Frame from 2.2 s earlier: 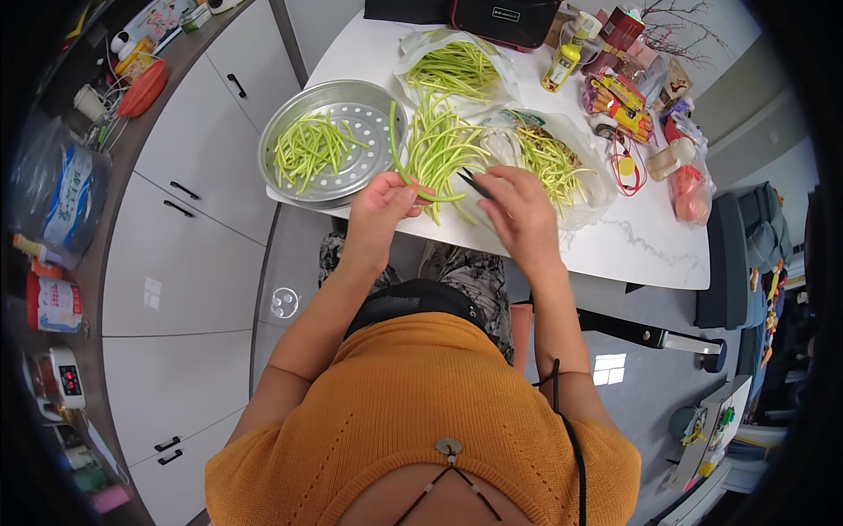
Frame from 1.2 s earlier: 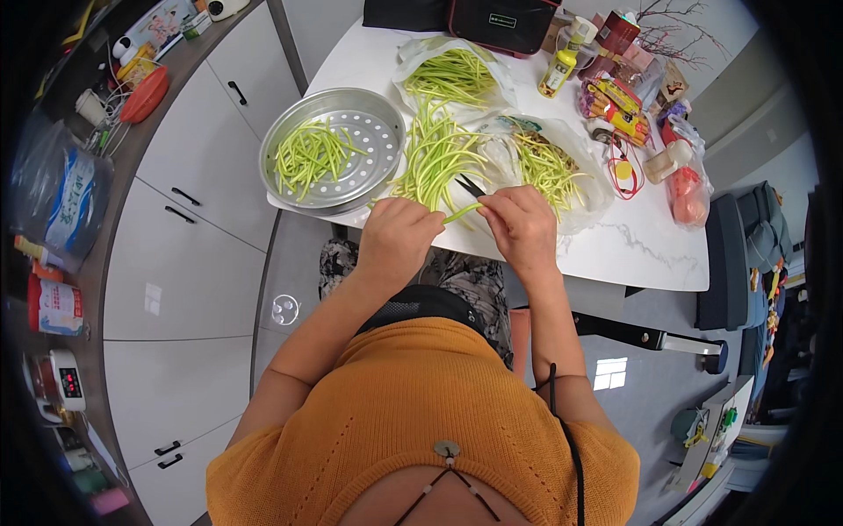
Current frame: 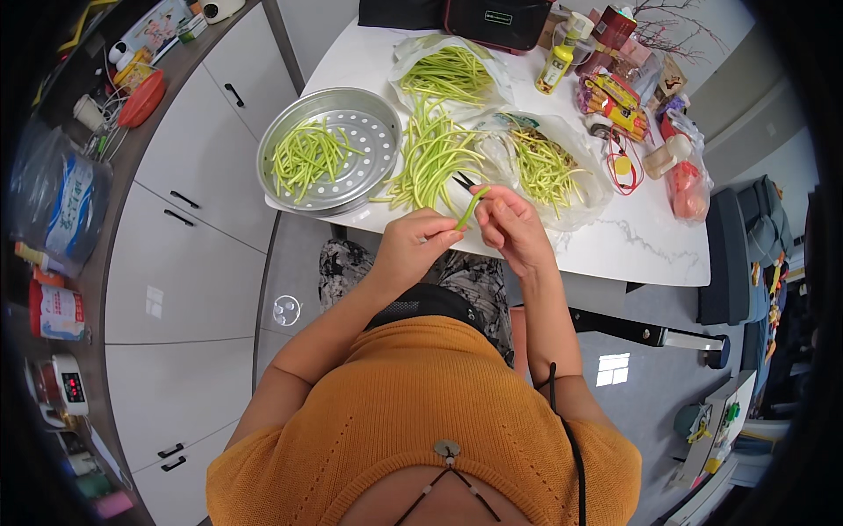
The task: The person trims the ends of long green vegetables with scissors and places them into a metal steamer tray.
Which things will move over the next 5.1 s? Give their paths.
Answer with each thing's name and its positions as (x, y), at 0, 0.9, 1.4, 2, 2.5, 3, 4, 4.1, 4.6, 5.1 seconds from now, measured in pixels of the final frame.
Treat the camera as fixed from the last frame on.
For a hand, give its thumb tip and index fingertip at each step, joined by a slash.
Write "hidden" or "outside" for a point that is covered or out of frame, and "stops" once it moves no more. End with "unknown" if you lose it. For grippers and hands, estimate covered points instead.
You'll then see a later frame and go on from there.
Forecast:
curved green garlic scape: (465, 218) (461, 228) (463, 229) (354, 143) (349, 176) stops
pale green garlic scape: hidden hidden hidden hidden hidden (430, 158) (465, 208) (474, 214) (462, 200) (416, 176)
left hand: (454, 238)/(459, 227) (450, 243)/(451, 230) (452, 247)/(452, 234) (353, 155)/(348, 142) (436, 187)/(429, 179) (438, 175)/(434, 172) (465, 217)/(460, 210) (472, 221)/(466, 214) (458, 202)/(460, 200) (408, 169)/(417, 162)
right hand: (501, 191)/(473, 191) (486, 220)/(470, 211) (481, 215)/(469, 210) (476, 209)/(472, 203) (468, 216)/(466, 210) (476, 211)/(472, 207) (490, 206)/(492, 201) (488, 205)/(491, 200) (479, 210)/(482, 204) (542, 180)/(545, 164)

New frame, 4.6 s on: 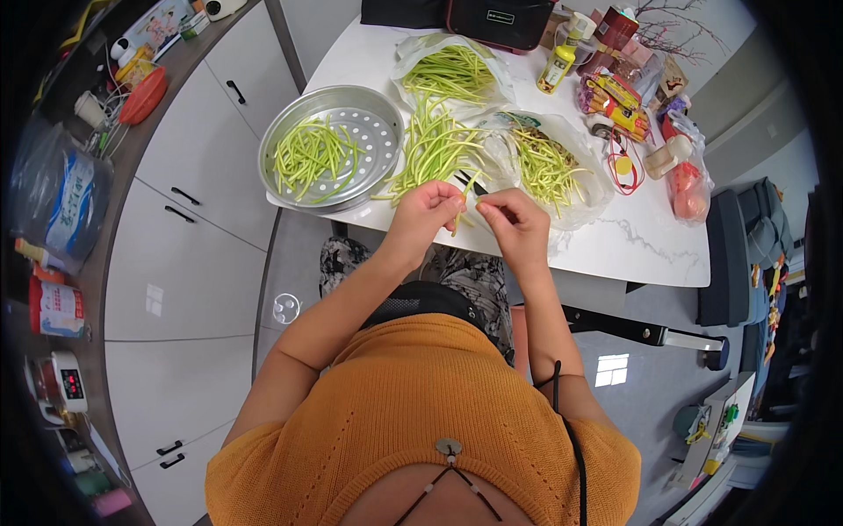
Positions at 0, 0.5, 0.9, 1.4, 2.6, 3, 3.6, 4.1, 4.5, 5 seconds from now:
pale green garlic scape: (464, 197) (418, 173) (444, 191) (454, 198) (468, 202) (369, 139) hidden hidden hidden hidden
long arched garlic scape: hidden hidden hidden hidden hidden hidden hidden (441, 170) (459, 186) (471, 207)
left hand: (460, 200)/(462, 198) (410, 167)/(419, 159) (434, 180)/(440, 174) (441, 199)/(449, 185) (465, 210)/(473, 207) (371, 153)/(372, 145) (432, 187)/(429, 179) (431, 175)/(427, 170) (424, 194)/(422, 187) (442, 211)/(444, 200)
right hand: (480, 208)/(483, 202) (543, 179)/(547, 163) (470, 213)/(470, 202) (482, 215)/(484, 211) (486, 205)/(487, 196) (542, 185)/(546, 178) (507, 184)/(507, 180) (504, 191)/(505, 185) (514, 189)/(501, 197) (497, 248)/(476, 208)

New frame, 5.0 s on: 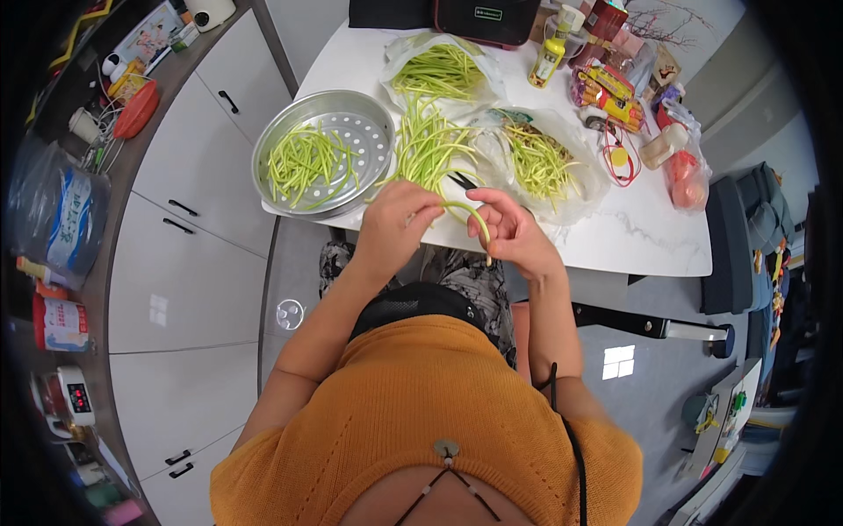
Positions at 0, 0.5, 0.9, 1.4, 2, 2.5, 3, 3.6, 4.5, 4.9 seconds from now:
long arched garlic scape: (464, 206) (447, 221) (453, 237) (442, 222) (431, 220) (458, 233) (460, 236) (462, 229) (363, 172) (367, 179)
left hand: (435, 212)/(437, 201) (430, 235)/(429, 227) (443, 252)/(443, 244) (437, 239)/(434, 235) (417, 218)/(419, 211) (445, 236)/(455, 241) (447, 238)/(455, 247) (452, 240)/(460, 248) (359, 174)/(372, 172) (357, 176)/(364, 173)
right hand: (491, 247)/(469, 208) (468, 265)/(454, 214) (463, 246)/(463, 222) (475, 219)/(476, 200) (469, 239)/(469, 236) (483, 236)/(476, 233) (480, 249)/(463, 225) (473, 215)/(473, 208) (478, 241)/(476, 236) (555, 175)/(551, 168)

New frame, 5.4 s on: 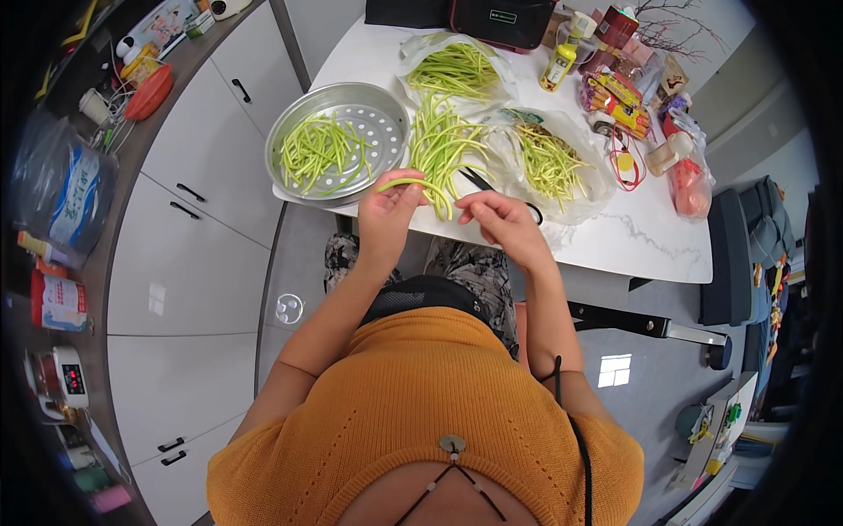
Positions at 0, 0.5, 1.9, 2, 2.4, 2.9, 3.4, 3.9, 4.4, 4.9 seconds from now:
long arched garlic scape: (421, 183) (434, 180) (463, 204) (464, 206) (469, 215) (455, 194) (450, 196) (445, 198) (445, 201) (389, 172)
left hand: (417, 185)/(419, 173) (416, 192)/(412, 169) (446, 220)/(450, 206) (446, 221)/(451, 207) (450, 229)/(456, 214) (433, 209)/(437, 196) (435, 207)/(440, 194) (429, 202)/(434, 190) (431, 203)/(440, 201) (388, 173)/(397, 172)
right hand: (474, 205)/(462, 207) (465, 216)/(464, 218) (476, 222)/(473, 188) (477, 218)/(474, 187) (484, 213)/(480, 193) (486, 215)/(489, 195) (475, 209)/(483, 206) (474, 216)/(477, 209) (473, 216)/(476, 208) (488, 208)/(493, 202)

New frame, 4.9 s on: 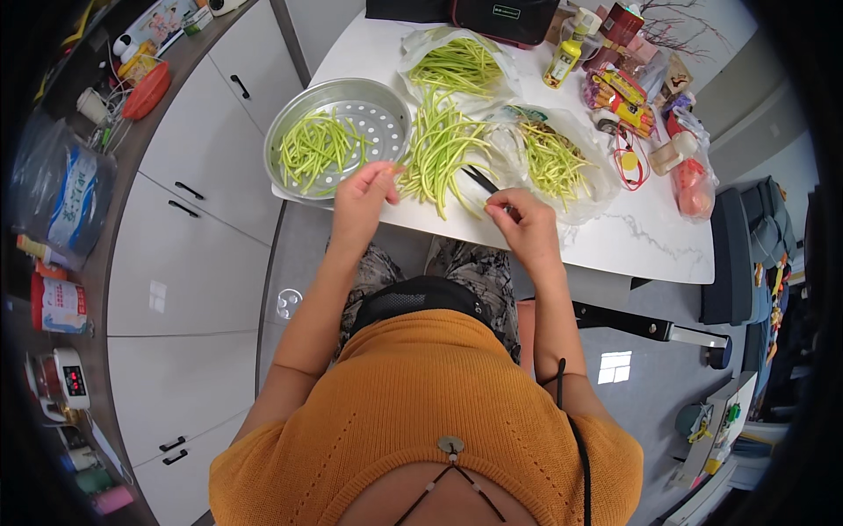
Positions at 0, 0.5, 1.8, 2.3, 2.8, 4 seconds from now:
long arched garlic scape: (390, 171) (330, 134) hidden hidden hidden hidden
yellow-green garlic scape: hidden hidden (468, 150) (482, 188) (481, 198) (504, 191)
left hand: (389, 172)/(398, 170) (346, 143)/(338, 131) (461, 157)/(458, 151) (466, 192)/(475, 184) (472, 207)/(474, 195) (482, 231)/(479, 225)
right hand: (491, 208)/(496, 202) (564, 171)/(567, 158) (538, 182)/(537, 173) (510, 202)/(507, 192) (503, 203)/(508, 201) (517, 199)/(500, 184)

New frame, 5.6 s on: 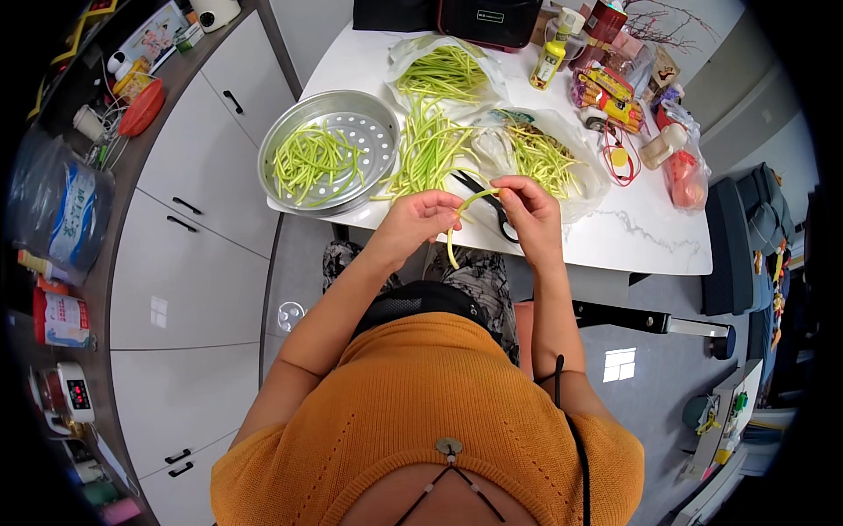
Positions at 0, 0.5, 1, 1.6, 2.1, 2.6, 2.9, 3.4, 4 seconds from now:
yellow-green garlic scape: (456, 216) (441, 197) (442, 195) (461, 202) (461, 206) (420, 186) (394, 173) (391, 172) (426, 187)
left hand: (454, 216)/(460, 214) (437, 194)/(439, 188) (428, 190)/(425, 166) (450, 207)/(454, 196) (452, 203)/(455, 191) (402, 171)/(410, 162) (371, 159)/(383, 151) (366, 159)/(375, 151) (397, 168)/(408, 164)
right hand: (501, 194)/(495, 181) (502, 190)/(513, 166) (470, 216)/(474, 215) (477, 207)/(480, 206) (466, 216)/(472, 215) (479, 213)/(483, 210) (524, 189)/(529, 178) (553, 167)/(556, 155) (450, 211)/(450, 200)

